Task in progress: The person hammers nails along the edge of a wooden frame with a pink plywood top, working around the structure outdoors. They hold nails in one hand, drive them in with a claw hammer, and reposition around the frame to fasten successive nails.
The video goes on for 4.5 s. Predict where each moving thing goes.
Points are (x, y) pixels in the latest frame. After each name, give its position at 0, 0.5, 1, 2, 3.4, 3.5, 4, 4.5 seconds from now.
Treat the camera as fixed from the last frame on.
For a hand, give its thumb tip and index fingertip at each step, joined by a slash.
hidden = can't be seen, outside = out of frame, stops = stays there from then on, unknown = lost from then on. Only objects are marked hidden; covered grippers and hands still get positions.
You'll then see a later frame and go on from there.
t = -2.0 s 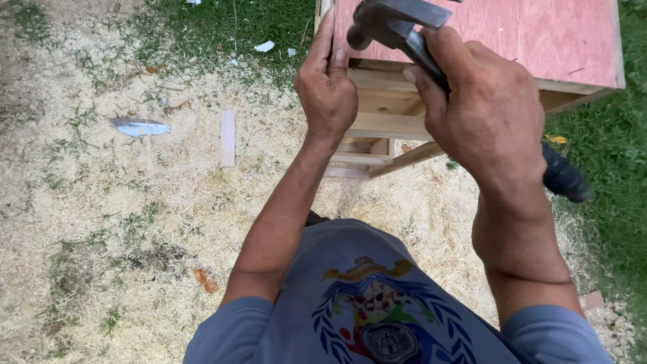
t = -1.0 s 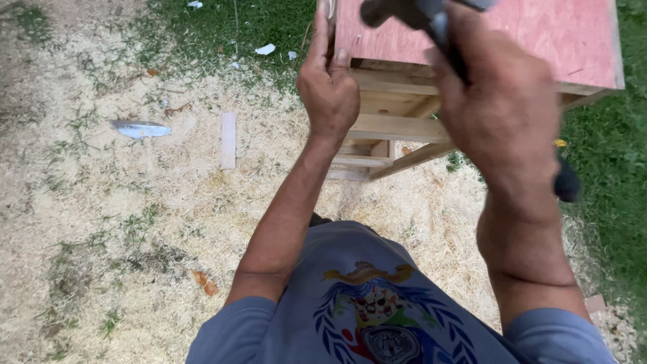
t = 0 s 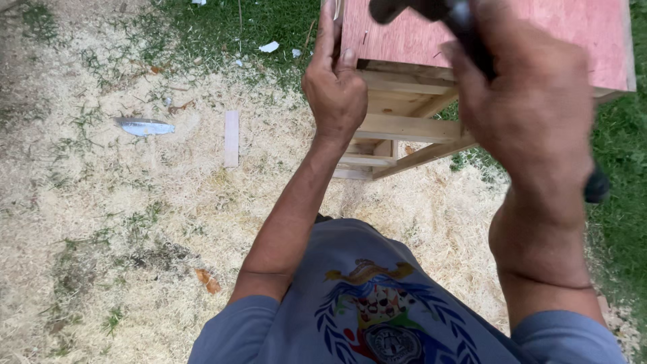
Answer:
claw hammer with black grip: (479, 55) (600, 6) (567, 59) (594, 68) (498, 23) (481, 29) (523, 28) (516, 57)
left hand: (341, 66)/(325, 4) (347, 55)/(328, 3) (337, 55)/(327, 6) (334, 52)/(324, 6) (349, 50)/(360, 36) (350, 53)/(360, 39) (349, 51)/(361, 42) (341, 53)/(350, 28)
right hand: (466, 58)/(479, 24) (500, 48)/(522, 18) (525, 63)/(552, 36) (555, 73)/(567, 43) (480, 24)/outside (465, 27)/outside (498, 23)/outside (493, 56)/(505, 27)

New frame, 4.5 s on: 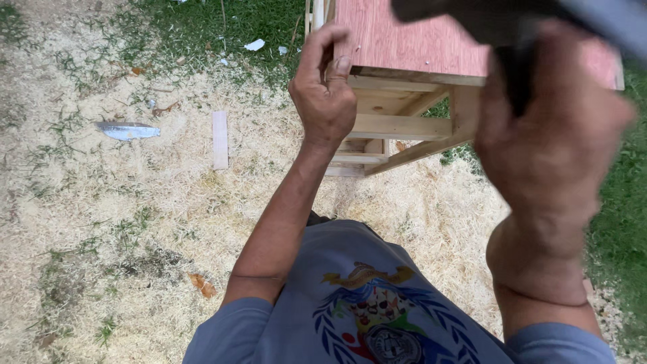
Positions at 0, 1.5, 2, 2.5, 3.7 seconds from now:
claw hammer with black grip: (520, 66) (462, 48) (531, 23) (435, 61) (493, 85)
left hand: (336, 56)/(345, 31) (343, 56)/(329, 23) (352, 54)/(338, 23) (346, 51)/(332, 22) (378, 60)/(379, 83)
right hand: (496, 65)/(509, 36) (460, 38)/(458, 12) (487, 8)/outside (451, 59)/(445, 32) (496, 86)/(505, 46)

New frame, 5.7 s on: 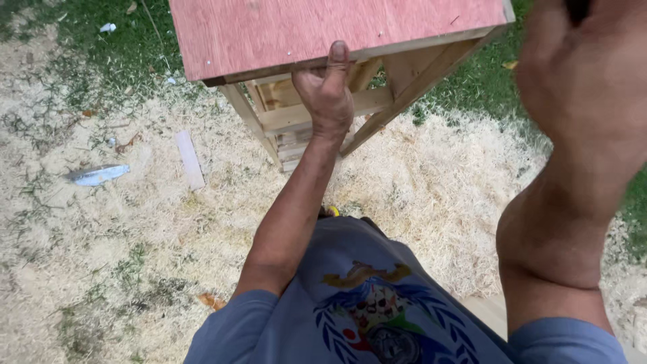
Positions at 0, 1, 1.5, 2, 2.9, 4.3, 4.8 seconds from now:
claw hammer with black grip: (577, 10) outside outside (519, 18) (390, 20) (349, 63) (500, 31)
left hand: (339, 42)/(342, 69) (396, 35)/(394, 65) (386, 35)/(383, 41) (391, 35)/(390, 69) (212, 80)/(209, 77) (204, 0)/outside outside
right hand: outside (634, 29)/outside outside (535, 23)/outside (359, 41)/(370, 22) (330, 64)/(333, 37) (478, 36)/(468, 11)

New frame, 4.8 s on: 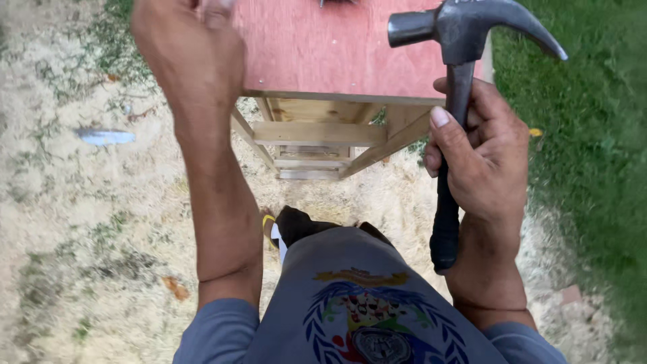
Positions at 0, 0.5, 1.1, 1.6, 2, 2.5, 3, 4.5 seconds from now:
claw hammer with black grip: (457, 111) (470, 79) (554, 2) outside outside outside outside (544, 16)
left hand: (216, 2)/outside outside outside (467, 6)/outside (454, 19)/(457, 11) (455, 23)/(456, 24) (451, 23)/(451, 26) (444, 23)/outside
right hand: (435, 111)/(434, 85) (459, 72)/(448, 53) (536, 4)/outside outside outside outside outside outside

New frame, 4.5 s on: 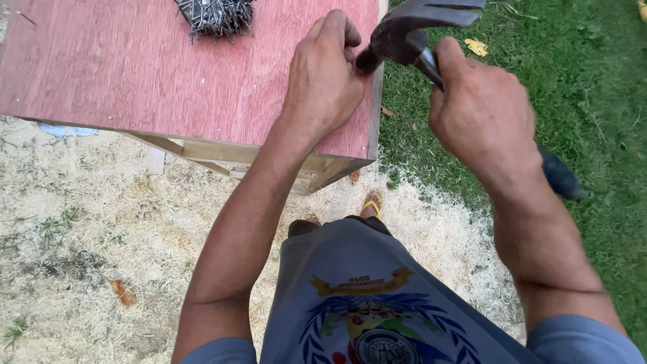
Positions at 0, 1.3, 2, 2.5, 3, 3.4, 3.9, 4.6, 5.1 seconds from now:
claw hammer with black grip: (437, 73) (429, 76) (414, 44) outside outside outside outside outside outside
left hand: (351, 65)/(349, 43) (338, 44)/(334, 13) (257, 18)/outside outside unknown
right hand: (473, 59)/(478, 55) (432, 90)/(436, 64) (411, 48)/(419, 35) outside outside outside outside outside outside

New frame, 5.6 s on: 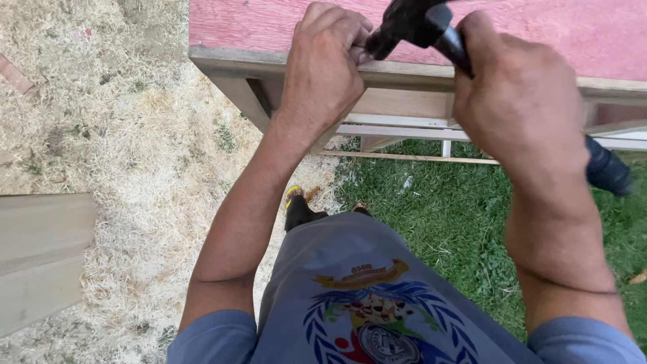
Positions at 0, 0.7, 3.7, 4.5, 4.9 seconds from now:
claw hammer with black grip: (460, 56) (627, 22) (558, 76) outside (559, 68)
left hand: (364, 45)/(363, 52) (361, 72)/(350, 58) outside (436, 49)/(434, 52) (427, 50)/(427, 55)
right hand: (483, 55)/(491, 41) (540, 51)/(543, 27) outside/(563, 26) (624, 53)/(636, 37) (549, 61)/(569, 55)

